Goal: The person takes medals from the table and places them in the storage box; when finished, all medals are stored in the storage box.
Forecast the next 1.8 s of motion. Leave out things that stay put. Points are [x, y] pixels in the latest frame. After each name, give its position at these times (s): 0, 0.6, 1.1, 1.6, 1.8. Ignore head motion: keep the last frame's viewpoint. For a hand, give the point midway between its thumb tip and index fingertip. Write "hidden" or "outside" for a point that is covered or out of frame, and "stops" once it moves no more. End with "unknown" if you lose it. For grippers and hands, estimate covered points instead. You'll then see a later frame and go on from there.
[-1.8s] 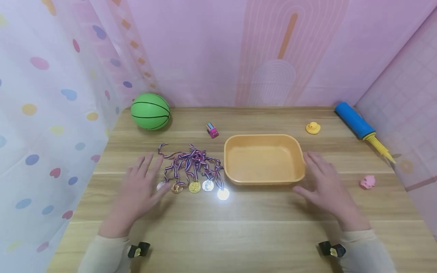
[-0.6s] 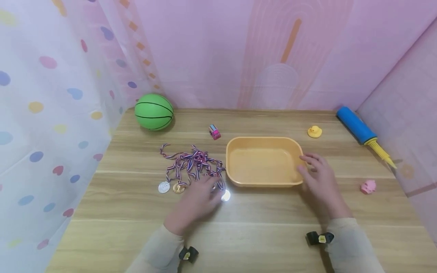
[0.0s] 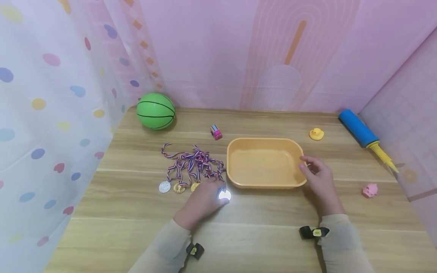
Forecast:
silver medal with striped ribbon: [225, 196] [225, 194] [221, 178] [215, 148] [217, 132]
left hand: [217, 192] [219, 192] [213, 173] [206, 140] [208, 124]

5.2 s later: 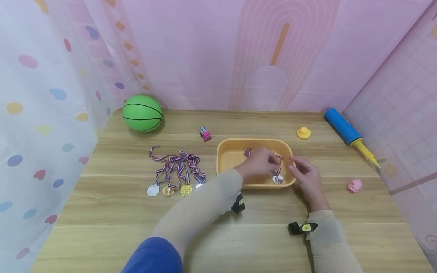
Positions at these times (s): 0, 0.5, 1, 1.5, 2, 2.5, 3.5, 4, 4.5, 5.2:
silver medal with striped ribbon: [199, 187] [199, 187] [199, 187] [202, 191] [202, 189] [202, 188] [203, 189] [203, 189] [202, 184] [201, 176]
left hand: [267, 166] [229, 149] [194, 177] [196, 184] [196, 186] [196, 187] [196, 188] [196, 187] [197, 184] [195, 170]

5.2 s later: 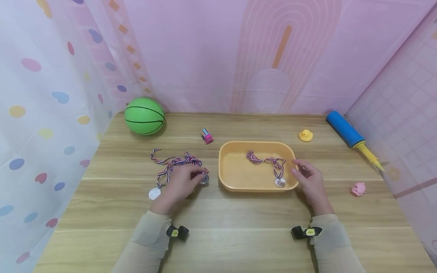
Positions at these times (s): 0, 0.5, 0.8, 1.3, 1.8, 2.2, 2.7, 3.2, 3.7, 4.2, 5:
silver medal with striped ribbon: [203, 179] [198, 172] [197, 167] [207, 158] [225, 141] [254, 145] [269, 152] [269, 166] [270, 175] [269, 180] [269, 182]
left hand: [197, 173] [191, 164] [191, 159] [200, 150] [218, 134] [245, 138] [261, 145] [261, 160] [261, 169] [261, 174] [260, 174]

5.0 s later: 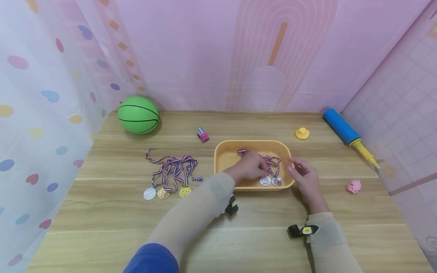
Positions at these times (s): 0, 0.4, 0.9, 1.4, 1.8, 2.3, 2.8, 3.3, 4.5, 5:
gold medal with striped ribbon: [184, 193] [184, 193] [184, 193] [184, 193] [186, 193] [189, 189] [191, 187] [191, 187] [191, 180] [191, 178]
left hand: [256, 173] [243, 158] [191, 162] [177, 180] [177, 188] [177, 187] [180, 185] [182, 185] [183, 180] [185, 172]

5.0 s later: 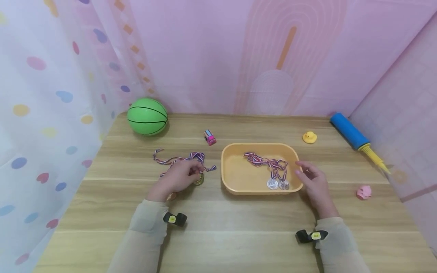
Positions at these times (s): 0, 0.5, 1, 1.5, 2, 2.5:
gold medal with striped ribbon: [199, 179] [197, 173] [197, 165] [197, 146] [191, 128] [183, 110]
left hand: [192, 173] [191, 167] [189, 159] [186, 139] [180, 120] [170, 102]

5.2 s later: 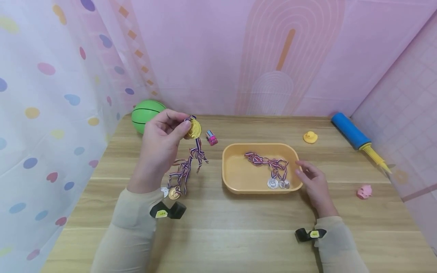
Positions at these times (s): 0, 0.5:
gold medal with striped ribbon: [193, 129] [200, 115]
left hand: [181, 121] [186, 108]

